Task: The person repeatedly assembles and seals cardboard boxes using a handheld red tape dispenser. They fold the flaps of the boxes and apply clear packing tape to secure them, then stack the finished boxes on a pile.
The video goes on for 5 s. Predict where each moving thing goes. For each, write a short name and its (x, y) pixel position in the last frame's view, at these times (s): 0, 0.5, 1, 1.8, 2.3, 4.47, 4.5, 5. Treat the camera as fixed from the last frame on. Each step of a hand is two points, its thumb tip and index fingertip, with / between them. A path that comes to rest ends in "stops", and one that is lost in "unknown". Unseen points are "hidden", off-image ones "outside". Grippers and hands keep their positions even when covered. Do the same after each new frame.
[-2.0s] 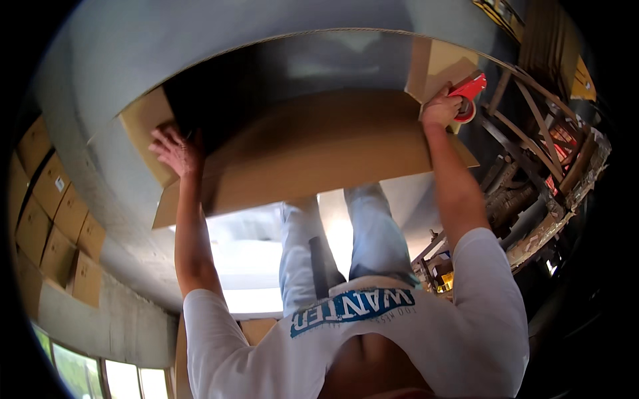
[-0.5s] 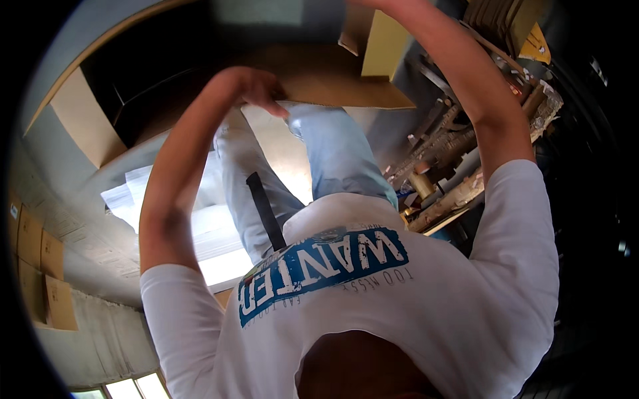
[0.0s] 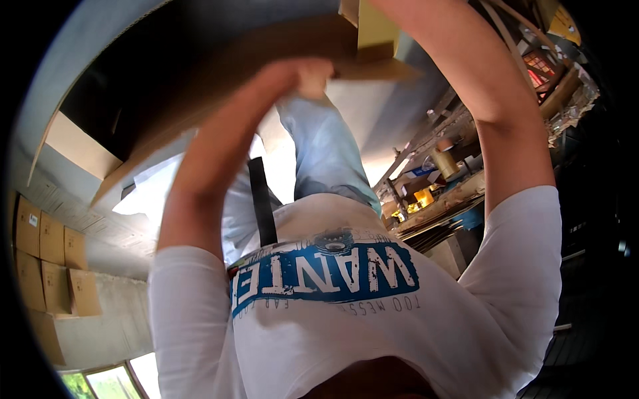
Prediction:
long brown cardboard box: (215, 70) (182, 76) (200, 52) (212, 48) (195, 56) (184, 73) (185, 72) (198, 48)
red tape dispenser with clear tape roll: hidden outside outside outside (189, 38) (193, 127) (193, 131) (181, 18)
left hand: (315, 87)/(323, 82) (291, 47)/(278, 24) (174, 74)/(145, 71) (154, 78)/(138, 61) (151, 74)/(139, 59) (155, 85)/(151, 86) (154, 84)/(150, 86) (168, 68)/(153, 54)
right hand: outside outside (308, 2)/outside (326, 22)/(320, 2) (181, 62)/(197, 11) (215, 114)/(195, 121) (215, 118)/(193, 128) (168, 31)/outside

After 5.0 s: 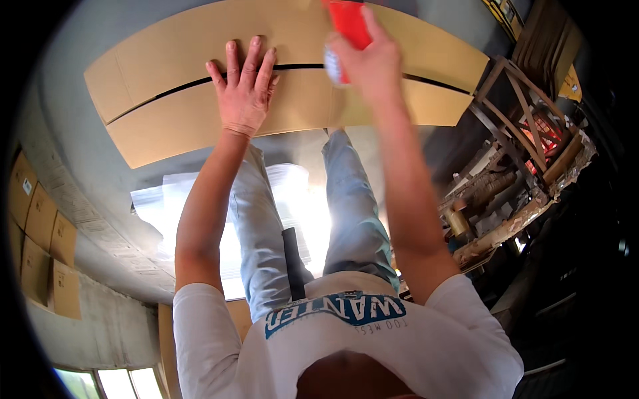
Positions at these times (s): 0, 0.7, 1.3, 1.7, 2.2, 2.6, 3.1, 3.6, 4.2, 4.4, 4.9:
red tape dispenser with clear tape roll: (345, 32) (319, 142) (365, 170) hidden hidden hidden (350, 120) (200, 148) (177, 89) (170, 98) (173, 91)
left hand: (275, 74)/(272, 50) (280, 64)/(286, 33) outside (311, 140)/(294, 144) (325, 87)/(333, 102) (315, 87)/(321, 111) (217, 116)/(272, 109) (134, 149)/(141, 146) (99, 117)/(102, 111) (133, 109)/(137, 121) (102, 83)/(93, 103)
right hand: (333, 36)/(365, 10) (312, 160)/(333, 133) (372, 194)/(376, 149) (392, 9)/outside outside outside (375, 149)/(365, 87) (240, 155)/(185, 143) (207, 98)/(166, 83) (202, 104)/(161, 91) (203, 110)/(188, 97)

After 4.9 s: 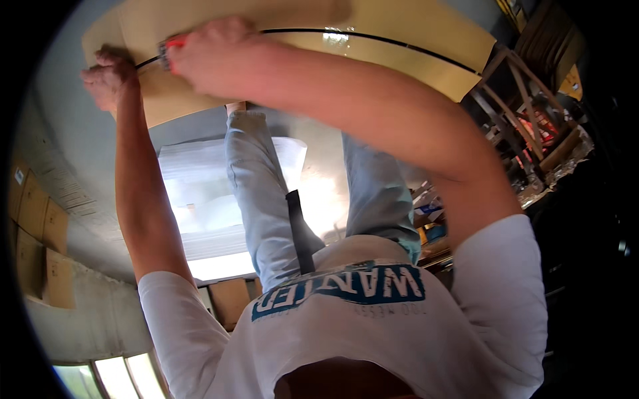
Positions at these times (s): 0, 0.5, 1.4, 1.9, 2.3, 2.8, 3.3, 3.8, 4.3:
long brown cardboard box: (300, 35) (300, 35) (300, 35) (300, 35) (300, 35) (300, 35) (300, 35) (344, 23) (361, 42)
red tape dispenser with clear tape roll: (178, 53) (420, 57) (478, 77) (460, 88) (497, 120) (478, 115) (423, 112) (438, 91) hidden
left hand: (99, 53)/(88, 75) (212, 9)/(161, 3) (456, 82)/(470, 79) (451, 74)/(459, 69) (496, 76)/(486, 65) (476, 68)/(468, 64) (458, 2)/outside (449, 83)/(454, 85) (472, 32)/(449, 21)
right hand: (208, 73)/(193, 60) (436, 74)/(426, 49) (476, 91)/(477, 84) (473, 79)/(472, 74) (490, 128)/(503, 120) (468, 128)/(486, 115) (421, 119)/(425, 116) (435, 94)/(429, 96) (437, 97)/(435, 102)

